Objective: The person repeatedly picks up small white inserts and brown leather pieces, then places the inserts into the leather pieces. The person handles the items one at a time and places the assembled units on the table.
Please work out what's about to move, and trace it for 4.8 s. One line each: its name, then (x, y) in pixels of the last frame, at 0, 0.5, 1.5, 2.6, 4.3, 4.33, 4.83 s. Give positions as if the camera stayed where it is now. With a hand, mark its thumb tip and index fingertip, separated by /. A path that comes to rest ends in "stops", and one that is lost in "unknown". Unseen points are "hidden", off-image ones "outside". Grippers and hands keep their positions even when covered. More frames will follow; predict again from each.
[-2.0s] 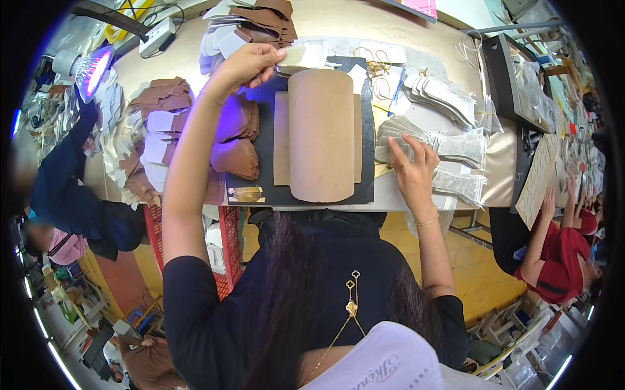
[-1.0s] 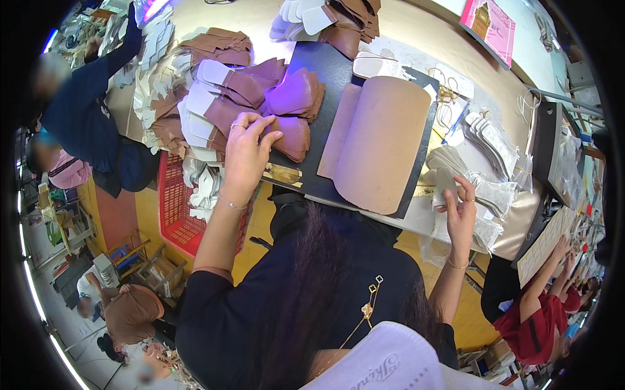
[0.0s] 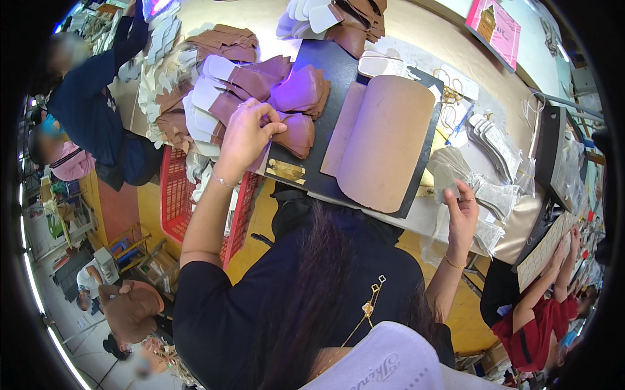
white insert: (444, 183) (439, 182) (435, 182) (397, 164) (382, 67) stops
brown leather piece: (295, 133) (294, 135) (391, 160) (390, 164) hidden hidden hidden
left hand: (282, 128)/(270, 123) (280, 135)/(273, 124) (391, 136)/(372, 155) (384, 148)/(372, 158) (305, 63)/(296, 59) (299, 72)/(291, 66) (288, 93)/(280, 84)
right hand: (446, 192)/(451, 179) (443, 189)/(444, 175) (449, 178)/(456, 170) (406, 157)/(419, 147) (438, 182)/(443, 172) (438, 183)/(442, 174) (446, 185)/(452, 183)

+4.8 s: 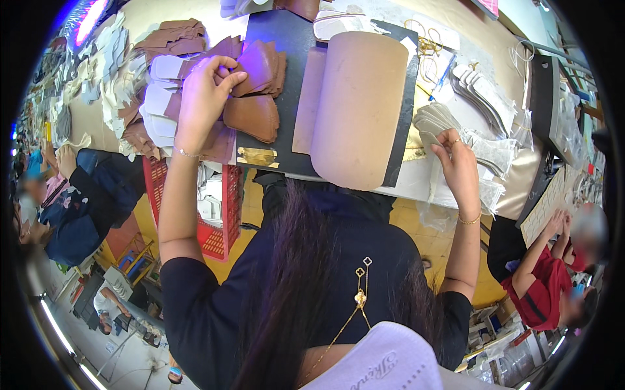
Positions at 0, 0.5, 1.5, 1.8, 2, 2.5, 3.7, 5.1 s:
white insert: (434, 142) (435, 152) (432, 151) (433, 147) (439, 153) (407, 142) (365, 127) (342, 23)
brown leather piece: (254, 68) (254, 68) (256, 66) (247, 110) (269, 97) (359, 124) (360, 127) hidden
left hand: (243, 75)/(233, 68) (242, 74)/(233, 69) (251, 75)/(243, 70) (240, 106)/(234, 99) (271, 82)/(270, 77) (338, 102)/(331, 122) (338, 123)/(331, 130) (301, 18)/(290, 26)
right hand: (436, 146)/(442, 142) (436, 151)/(442, 149) (432, 157)/(439, 154) (433, 156)/(440, 152) (445, 160)/(451, 154) (425, 138)/(432, 141) (390, 111)/(406, 107) (433, 140)/(437, 125)

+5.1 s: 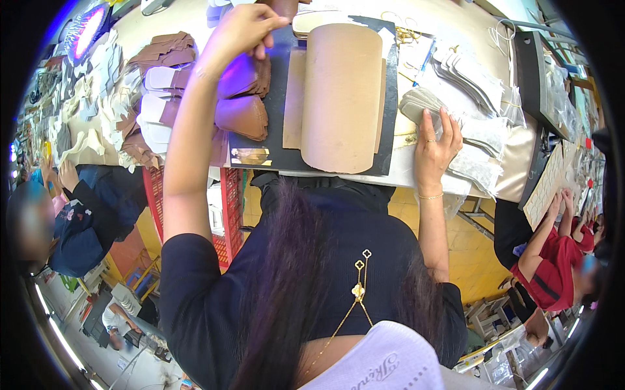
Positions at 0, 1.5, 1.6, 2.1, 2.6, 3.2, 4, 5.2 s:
white insert: hidden (430, 133) (430, 133) (421, 169) (437, 161) (362, 122) (353, 121) (323, 11)
brown leather piece: (241, 115) (242, 117) (243, 118) (238, 114) (348, 133) (323, 122) (346, 120) hidden
left hand: (281, 21)/(272, 30) (226, 111)/(218, 108) (225, 110)/(217, 108) (228, 139)/(219, 138) (321, 114)/(311, 114) (314, 89)/(319, 118) (326, 115)/(322, 119) (299, 5)/(297, 15)
right hand: (423, 127)/(425, 110) (435, 134)/(445, 134) (434, 136)/(445, 136) (424, 162)/(438, 162) (443, 151)/(451, 148) (366, 102)/(368, 100) (369, 97)/(387, 88) (428, 123)/(429, 104)

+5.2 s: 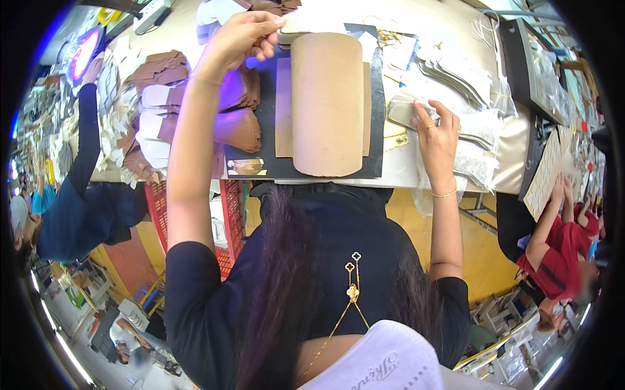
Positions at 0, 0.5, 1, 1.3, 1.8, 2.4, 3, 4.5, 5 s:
white insert: hidden hidden (412, 123) (408, 131) (412, 128) (390, 119) (342, 122) (335, 115) (293, 32)
brown leather piece: (236, 88) (236, 88) (232, 88) (233, 88) (231, 96) (330, 120) (303, 122) (330, 116) hidden
left hand: (281, 18)/(281, 27) (222, 80)/(214, 71) (225, 94)/(216, 89) (225, 95)/(215, 92) (228, 118)/(219, 116) (311, 90)/(302, 117) (306, 90)/(299, 125) (301, 101)/(290, 113) (261, 37)/(244, 46)
right hand: (417, 122)/(417, 103) (416, 122)/(415, 109) (418, 129)/(419, 124) (416, 134)/(423, 126) (415, 133)/(420, 127) (411, 114)/(414, 113) (354, 109)/(363, 111) (392, 140)/(391, 108) (417, 122)/(415, 102)

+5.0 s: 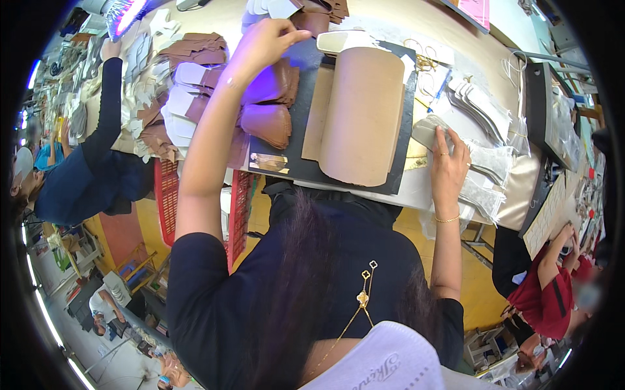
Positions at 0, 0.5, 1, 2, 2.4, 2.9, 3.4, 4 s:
white insert: hidden (434, 141) (428, 151) (429, 170) (446, 153) (379, 139) (373, 138) (357, 128)
brown leather piece: (265, 124) (265, 124) (269, 124) (267, 151) (371, 137) (342, 130) (367, 140) (354, 131)
left hand: (307, 38)/(288, 44) (255, 119)/(249, 108) (254, 119)/(246, 108) (260, 158)/(254, 151) (353, 120)/(347, 123) (343, 99)/(341, 127) (350, 118)/(343, 131) (349, 122)/(344, 128)
right hand: (438, 148)/(439, 129) (439, 148)/(440, 146) (437, 159)/(438, 151) (436, 166)/(440, 165) (454, 150)/(453, 135) (392, 131)/(392, 121) (388, 130)/(389, 123) (365, 165)/(368, 115)

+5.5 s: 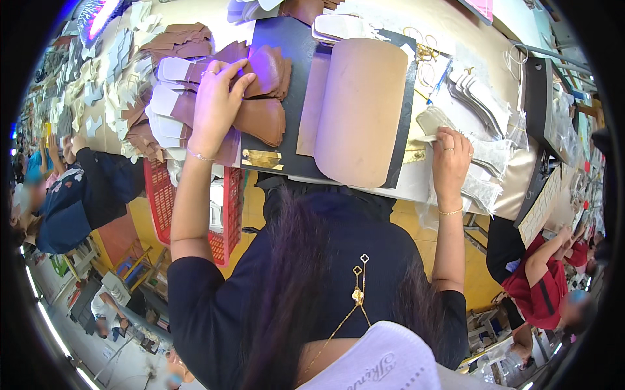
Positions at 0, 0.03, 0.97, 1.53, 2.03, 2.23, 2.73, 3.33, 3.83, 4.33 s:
white insert: (430, 138) (428, 140) (432, 150) (428, 164) (452, 140) (421, 141) (375, 122) (367, 120) (369, 112) (342, 11)
brown leather piece: (261, 72) (261, 72) (261, 69) (272, 92) (370, 118) (369, 119) (337, 113) (361, 117) (363, 68) (363, 15)
left hand: (251, 75)/(243, 62) (252, 76)/(244, 63) (249, 71)/(235, 72) (258, 108)/(244, 105) (362, 89)/(350, 100) (343, 91)/(340, 105) (336, 87)/(342, 106) (344, 107)/(340, 109) (338, 108)/(332, 111) (303, 18)/(307, 20)
right hand: (437, 141)/(440, 132) (438, 142)/(440, 133) (436, 152)/(447, 150) (431, 162)/(436, 154) (458, 148)/(460, 136) (443, 131)/(440, 119) (391, 107)/(392, 101) (387, 104)/(397, 96) (335, 178)/(340, 108) (433, 134)/(442, 118)

